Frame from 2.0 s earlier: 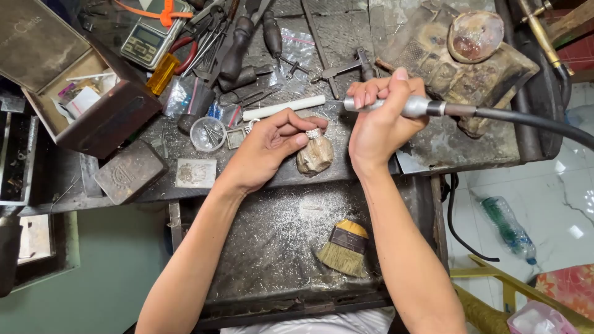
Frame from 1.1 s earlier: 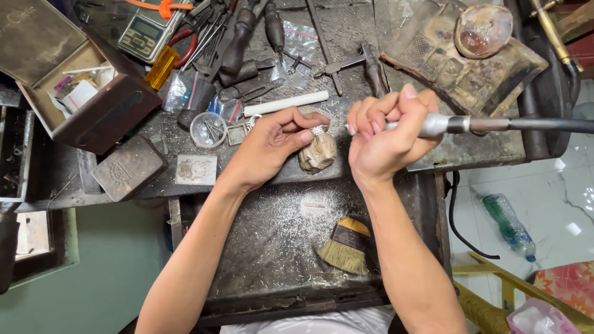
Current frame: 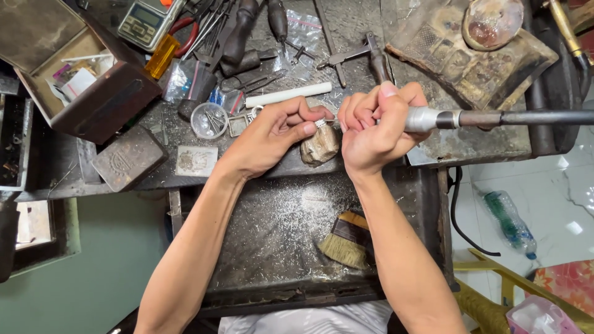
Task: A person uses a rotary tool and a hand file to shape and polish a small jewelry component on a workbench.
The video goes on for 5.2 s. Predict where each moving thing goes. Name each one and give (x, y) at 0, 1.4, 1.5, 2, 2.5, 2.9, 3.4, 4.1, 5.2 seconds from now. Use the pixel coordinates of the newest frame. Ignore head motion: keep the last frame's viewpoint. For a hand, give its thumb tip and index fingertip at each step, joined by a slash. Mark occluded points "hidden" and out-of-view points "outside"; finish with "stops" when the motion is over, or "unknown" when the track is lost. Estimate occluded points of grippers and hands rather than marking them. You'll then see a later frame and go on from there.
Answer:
silver rotary tool handpiece: (401, 120) (405, 118) (412, 120) (424, 115) (422, 110) (406, 93) (397, 84) (415, 105) (406, 108)
right hand: (386, 83)/(385, 115) (391, 80)/(389, 113) (403, 82)/(397, 115) (426, 77)/(416, 109) (426, 71)/(412, 102) (411, 51)/(395, 81) (401, 49)/(391, 78) (419, 65)/(406, 96) (390, 71)/(387, 106)

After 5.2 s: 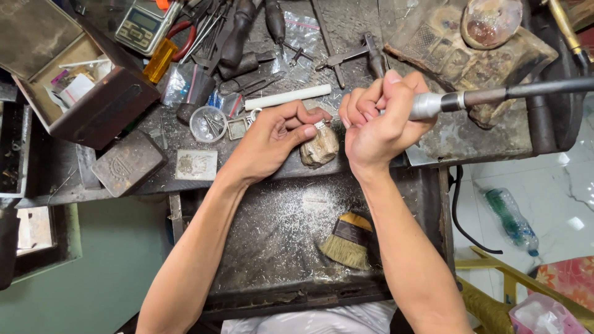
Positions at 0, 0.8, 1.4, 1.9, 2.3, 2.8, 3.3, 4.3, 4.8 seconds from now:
silver rotary tool handpiece: (406, 109) (402, 114) (403, 115) (412, 119) (405, 118) (402, 122) (404, 121) (406, 112) (406, 114)
left hand: (320, 131)/(321, 130) (321, 130)/(320, 129) (320, 130)/(319, 129) (317, 130)/(319, 124) (318, 130)/(319, 125) (320, 130)/(319, 130) (321, 130)/(320, 129) (320, 130)/(313, 132) (319, 130)/(306, 134)
right hand: (389, 72)/(386, 107) (381, 79)/(383, 111) (386, 79)/(386, 112) (400, 80)/(397, 113) (391, 81)/(388, 113) (381, 85)/(382, 117) (385, 85)/(385, 116) (384, 83)/(389, 111) (384, 84)/(391, 112)

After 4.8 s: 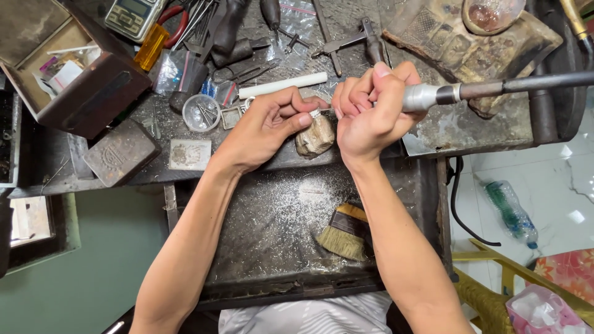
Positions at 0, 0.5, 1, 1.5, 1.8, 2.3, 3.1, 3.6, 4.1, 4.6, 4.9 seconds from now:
silver rotary tool handpiece: (401, 100) (402, 103) (423, 115) (437, 142) (426, 144) (410, 149) (419, 143) (422, 141) (422, 141) (423, 140) (433, 138)
wide silver ring: (315, 113) (314, 114) (312, 112) (291, 135) (290, 134) stops
small embossed metal tin: (121, 154) (121, 154) (121, 154) (121, 154) (121, 154) (121, 154) (121, 154) (114, 150) (104, 158) (103, 158) (98, 160)
left hand: (314, 118)/(300, 122) (313, 119)/(314, 116) (311, 123)/(313, 104) (292, 142)/(295, 123) (295, 150)/(298, 124) (340, 165)/(341, 161) (283, 199)/(291, 183) (162, 145)/(156, 143) (151, 137)/(147, 138) (151, 138)/(149, 142) (152, 140)/(144, 142)
right hand: (378, 69)/(385, 98) (384, 64)/(384, 98) (417, 77)/(413, 109) (437, 108)/(430, 136) (426, 113)/(422, 139) (412, 119)/(409, 145) (422, 116)/(419, 140) (424, 114)/(420, 139) (425, 113)/(422, 137) (426, 112)/(422, 136) (439, 110)/(435, 134)

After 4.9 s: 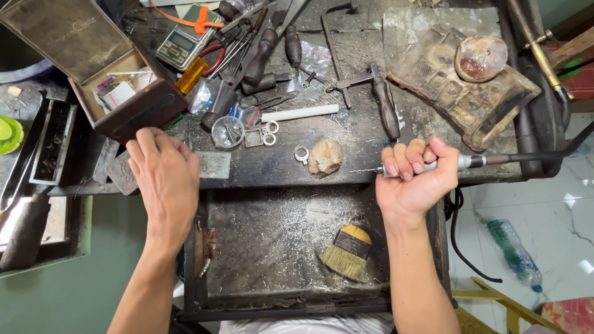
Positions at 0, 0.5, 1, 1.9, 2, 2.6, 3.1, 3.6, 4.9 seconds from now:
silver rotary tool handpiece: (430, 165) (447, 164) (454, 160) (431, 156) (427, 153) (412, 142) (405, 141) (401, 141) (400, 145)
wide silver ring: (301, 154) (301, 154) (301, 154) (301, 155) (300, 147) (325, 138) stops
left hand: (181, 153)/(174, 154) (305, 231)/(307, 222) (367, 210)/(394, 169) (302, 164)/(308, 144) (301, 158)/(305, 136) (321, 141)/(330, 129) (324, 142)/(330, 132) stops
right hand: (435, 141)/(432, 161) (453, 140)/(444, 167) (468, 136)/(461, 155) (433, 131)/(428, 153) (432, 126)/(427, 148) (410, 109)/(405, 135) (400, 107)/(396, 134) (386, 110)/(387, 134) (386, 113)/(386, 137)

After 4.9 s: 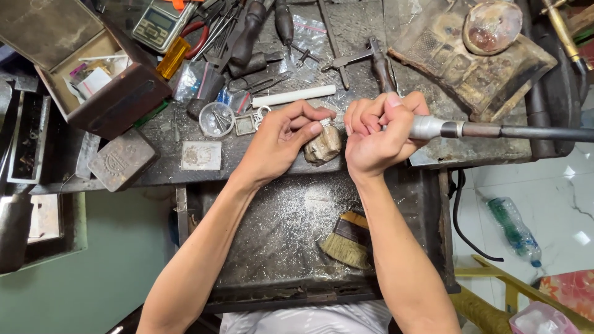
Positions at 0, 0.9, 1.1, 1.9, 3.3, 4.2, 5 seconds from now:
silver rotary tool handpiece: (405, 128) (422, 129) (425, 131) (450, 143) (370, 175) (391, 175) (392, 175)
wide silver ring: (326, 122) (324, 122) (323, 121) (320, 124) (280, 144) (293, 145) (294, 151)
left hand: (321, 125)/(329, 117) (320, 125)/(329, 116) (319, 127)/(327, 114) (324, 132)/(327, 110) (319, 170)/(319, 163) (287, 150)/(290, 150) (294, 156)/(292, 155)
right hand: (389, 93)/(389, 120) (412, 93)/(409, 123) (417, 96)/(412, 124) (457, 108)/(445, 136) (366, 172)/(367, 154) (383, 170)/(388, 164) (385, 172)/(388, 165)

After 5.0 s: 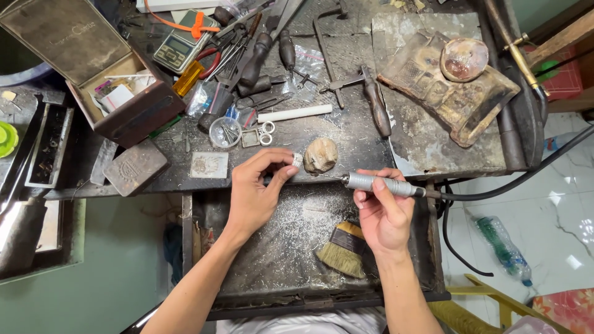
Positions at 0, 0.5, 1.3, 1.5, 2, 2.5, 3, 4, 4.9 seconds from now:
wide silver ring: (297, 160) (293, 160) (297, 158) (300, 162) (304, 166) (305, 172) (307, 174) (309, 176) (285, 135)
left hand: (296, 164)/(295, 163) (292, 165)/(294, 160) (295, 164)/(295, 161) (298, 170)/(299, 165) (302, 174)/(299, 171) (304, 179)/(300, 176) (307, 182)/(302, 178) (307, 183)/(304, 180) (286, 142)/(288, 126)

